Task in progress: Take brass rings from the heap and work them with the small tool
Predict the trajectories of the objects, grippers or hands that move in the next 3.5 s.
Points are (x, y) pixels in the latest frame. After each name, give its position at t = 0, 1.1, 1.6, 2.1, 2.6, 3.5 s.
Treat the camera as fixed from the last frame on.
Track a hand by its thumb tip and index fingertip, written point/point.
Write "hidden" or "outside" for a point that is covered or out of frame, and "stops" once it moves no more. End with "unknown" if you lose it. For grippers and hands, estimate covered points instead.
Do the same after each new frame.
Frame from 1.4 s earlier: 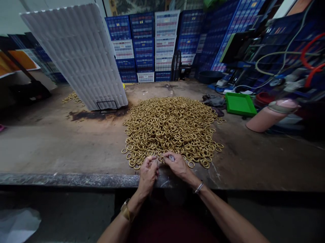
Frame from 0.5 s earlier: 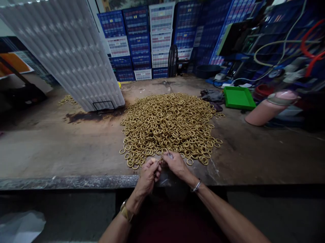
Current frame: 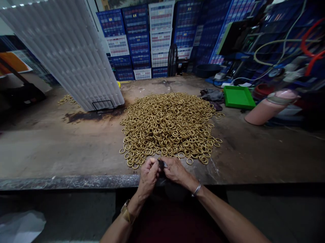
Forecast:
small dark-bladed hand tool: (163, 165) (163, 159) (167, 162) (170, 162) (172, 161) (169, 171)
small bunch of brass rings: (158, 167) (151, 174) (153, 172) (160, 166) (165, 167) (166, 169)
left hand: (159, 161)/(158, 167) (156, 166)/(154, 170) (156, 165)/(152, 164) (161, 165)/(159, 165) (168, 166)/(165, 168) (167, 168)/(165, 171)
right hand: (164, 166)/(161, 168) (155, 163)/(155, 167) (158, 163)/(159, 166) (162, 163)/(163, 168) (166, 162)/(166, 167) (171, 173)/(167, 174)

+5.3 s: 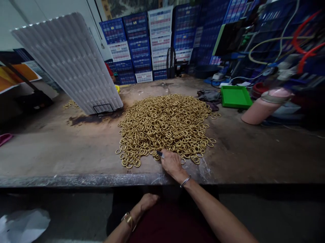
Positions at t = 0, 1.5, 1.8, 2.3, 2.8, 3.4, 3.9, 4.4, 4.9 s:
small dark-bladed hand tool: (161, 155) (173, 157) (171, 158) (171, 163) (165, 164) (170, 156) (173, 155) (171, 154) (170, 158)
small bunch of brass rings: hidden (163, 160) (162, 162) (161, 162) (161, 165) (157, 168) (158, 162) (164, 162) (161, 160)
left hand: (163, 197)/(157, 199) (163, 159)/(163, 162) (164, 163)/(164, 167) (161, 163)/(161, 168) (163, 166)/(162, 172) (157, 166)/(158, 165) (160, 159)/(159, 160) (162, 160)/(165, 155) (160, 160)/(161, 160)
right hand: (163, 156)/(162, 156) (165, 156)/(164, 160) (163, 159)/(164, 164) (165, 163)/(164, 166) (169, 167)/(164, 166) (170, 157)/(171, 155) (168, 153)/(169, 157) (163, 158)/(165, 160) (163, 155)/(164, 159)

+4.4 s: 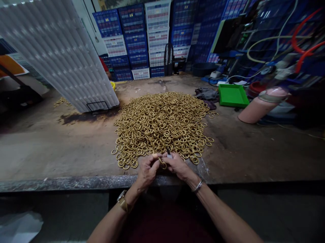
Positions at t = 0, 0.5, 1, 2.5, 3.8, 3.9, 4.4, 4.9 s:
small dark-bladed hand tool: (169, 155) (168, 159) (169, 157) (164, 162) (168, 159) (170, 158) (161, 169) (161, 164)
small bunch of brass rings: (162, 163) (159, 161) (159, 161) (154, 165) (157, 167) (157, 166) (156, 168) (156, 172)
left hand: (160, 161)/(163, 156) (158, 160)/(159, 161) (158, 161)/(158, 167) (154, 162)/(151, 167) (156, 164)/(157, 167) (156, 164)/(156, 166) (157, 165)/(155, 165) (156, 168)/(155, 169)
right hand: (161, 158)/(163, 160) (161, 156)/(162, 159) (162, 157)/(162, 161) (157, 161)/(158, 166) (159, 159)/(160, 163) (161, 160)/(160, 163) (161, 170)/(159, 173) (164, 168)/(160, 166)

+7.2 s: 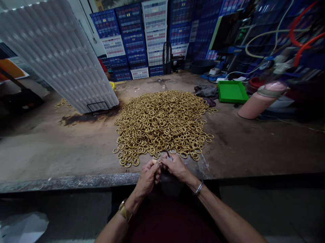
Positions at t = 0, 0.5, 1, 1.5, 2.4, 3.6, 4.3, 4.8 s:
small dark-bladed hand tool: (169, 157) (165, 164) (162, 165) (159, 152) (165, 157) (169, 156) (163, 165) (162, 158)
small bunch of brass rings: (158, 165) (156, 165) (156, 167) (149, 176) (152, 169) (155, 170) (156, 167) (152, 175)
left hand: (160, 162)/(161, 167) (156, 160)/(155, 166) (156, 162)/(155, 167) (151, 164)/(153, 168) (155, 157)/(155, 159) (157, 161)/(156, 166) (158, 162)/(157, 166) (153, 166)/(153, 170)
right hand: (161, 158)/(162, 163) (162, 165)/(160, 167) (164, 167)/(159, 167) (160, 154)/(161, 152) (161, 157)/(160, 155) (161, 156)/(162, 163) (161, 166)/(159, 169) (162, 159)/(160, 159)

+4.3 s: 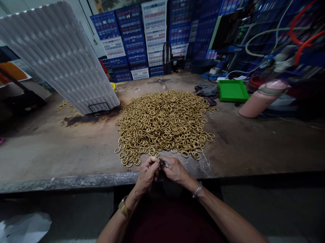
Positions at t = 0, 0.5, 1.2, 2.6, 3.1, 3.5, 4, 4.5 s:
small dark-bladed hand tool: (165, 164) (163, 158) (161, 151) (165, 156) (161, 164) (160, 165) (160, 155) (159, 155)
small bunch of brass rings: (157, 166) (153, 174) (149, 175) (153, 176) (154, 171) (154, 172) (152, 191) (152, 187)
left hand: (160, 161)/(158, 165) (155, 165)/(154, 169) (151, 164)/(153, 165) (157, 162)/(158, 166) (156, 161)/(157, 166) (156, 162)/(157, 166) (160, 175)/(162, 184) (155, 174)/(156, 176)
right hand: (162, 165)/(161, 169) (163, 159)/(161, 159) (160, 152)/(160, 153) (159, 157)/(160, 161) (162, 166)/(159, 166) (161, 167)/(158, 167) (160, 157)/(160, 154) (160, 157)/(160, 155)

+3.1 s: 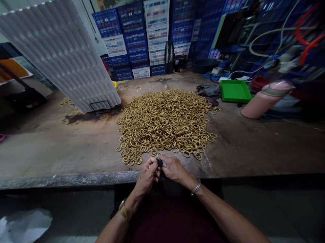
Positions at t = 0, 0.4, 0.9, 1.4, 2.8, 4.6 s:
small dark-bladed hand tool: (162, 163) (161, 164) (162, 154) (161, 155) (167, 155) (156, 151)
small bunch of brass rings: (156, 170) (156, 171) (154, 190) (154, 186) (158, 166) hidden
left hand: (158, 161)/(159, 165) (158, 161)/(158, 166) (162, 174)/(164, 183) (156, 173)/(158, 175) (159, 161)/(160, 167) unknown
right hand: (163, 165)/(160, 166) (163, 166)/(159, 166) (162, 156)/(162, 154) (162, 156)/(161, 154) (159, 157)/(160, 160) (157, 153)/(156, 152)

